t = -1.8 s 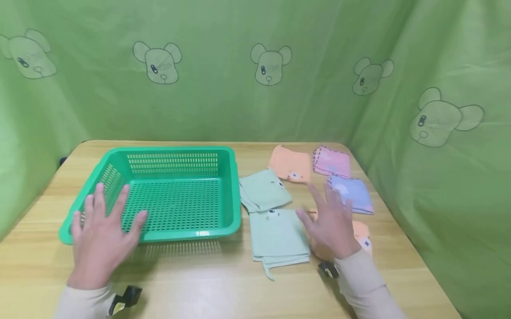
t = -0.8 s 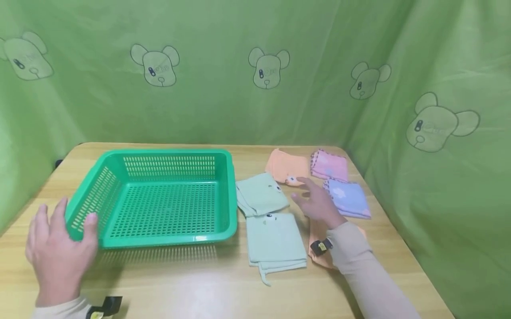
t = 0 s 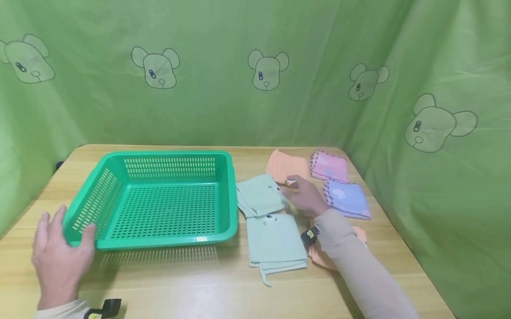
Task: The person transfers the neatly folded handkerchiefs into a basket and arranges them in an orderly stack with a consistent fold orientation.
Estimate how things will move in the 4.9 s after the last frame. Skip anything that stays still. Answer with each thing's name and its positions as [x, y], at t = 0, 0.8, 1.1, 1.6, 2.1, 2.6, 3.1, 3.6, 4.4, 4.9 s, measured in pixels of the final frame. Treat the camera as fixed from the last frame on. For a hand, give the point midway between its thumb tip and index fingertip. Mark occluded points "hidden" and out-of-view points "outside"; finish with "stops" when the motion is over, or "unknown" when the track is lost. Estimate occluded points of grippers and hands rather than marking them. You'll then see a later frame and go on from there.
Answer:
light green folded handkerchief: [260, 195] [261, 195] [261, 195] [261, 196] [262, 196] [261, 194] [261, 193] [261, 190] [260, 186] [260, 184]
right hand: [297, 182] [290, 185] [291, 185] [289, 185] [288, 185] [285, 178] [282, 177] [281, 175] [279, 170] [278, 167]

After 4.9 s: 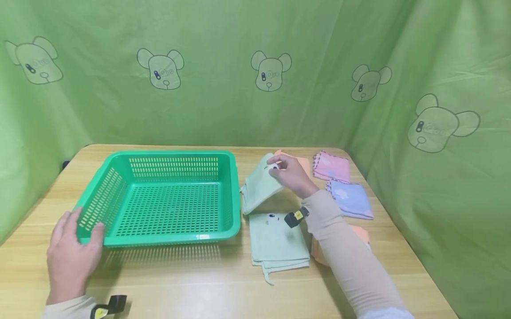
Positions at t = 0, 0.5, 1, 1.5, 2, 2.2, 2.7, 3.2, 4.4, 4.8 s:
light green folded handkerchief: [262, 183] [261, 181] [260, 176] [262, 170] [263, 164] [263, 161] [262, 156] [258, 150] [237, 154] [230, 156]
right hand: [280, 167] [280, 164] [280, 160] [281, 153] [283, 146] [284, 143] [283, 137] [279, 132] [256, 134] [248, 136]

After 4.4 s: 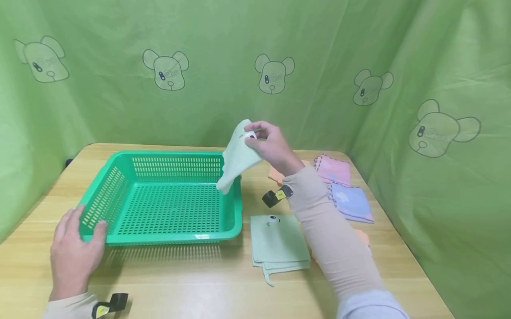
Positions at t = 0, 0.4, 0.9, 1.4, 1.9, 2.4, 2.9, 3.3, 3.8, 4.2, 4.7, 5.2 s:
light green folded handkerchief: [239, 155] [231, 157] [222, 162] [215, 169] [208, 174] [199, 179] [188, 184] [184, 186] [185, 190] [188, 195] [188, 201] [187, 203]
right hand: [258, 135] [250, 138] [241, 143] [232, 150] [226, 155] [217, 159] [206, 165] [201, 167] [202, 173] [210, 176] [215, 183] [215, 189]

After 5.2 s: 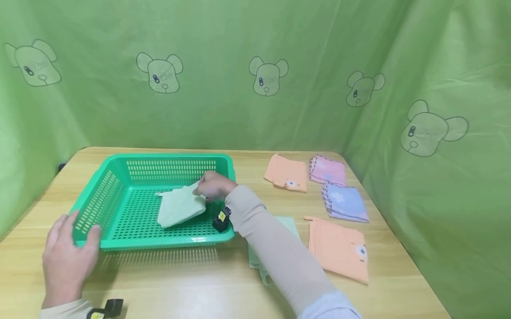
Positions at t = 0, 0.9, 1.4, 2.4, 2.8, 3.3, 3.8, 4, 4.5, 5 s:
right hand: [211, 191] [211, 191] [212, 184] [216, 176] [220, 169] [228, 163] [240, 158] [246, 157] [266, 156] [283, 157]

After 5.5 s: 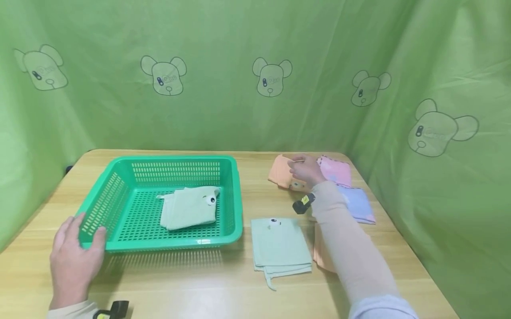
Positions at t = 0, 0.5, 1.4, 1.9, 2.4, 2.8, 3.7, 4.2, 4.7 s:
right hand: [302, 161] [314, 166] [319, 181] [321, 188] [321, 190] unknown

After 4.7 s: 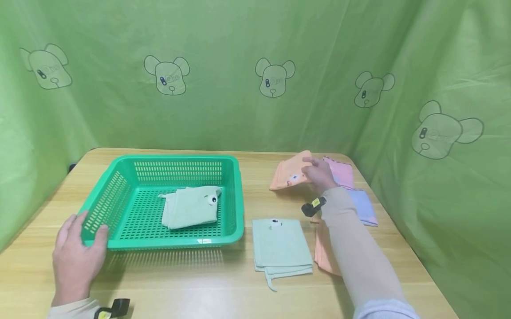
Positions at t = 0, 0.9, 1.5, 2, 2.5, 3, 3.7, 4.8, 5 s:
orange folded handkerchief: [291, 171] [290, 167] [288, 163] [286, 159] [281, 157] [278, 154] [270, 151] [260, 145] [257, 146]
right hand: [315, 164] [311, 159] [310, 153] [307, 150] [304, 148] [300, 146] [291, 142] [282, 136] [280, 136]

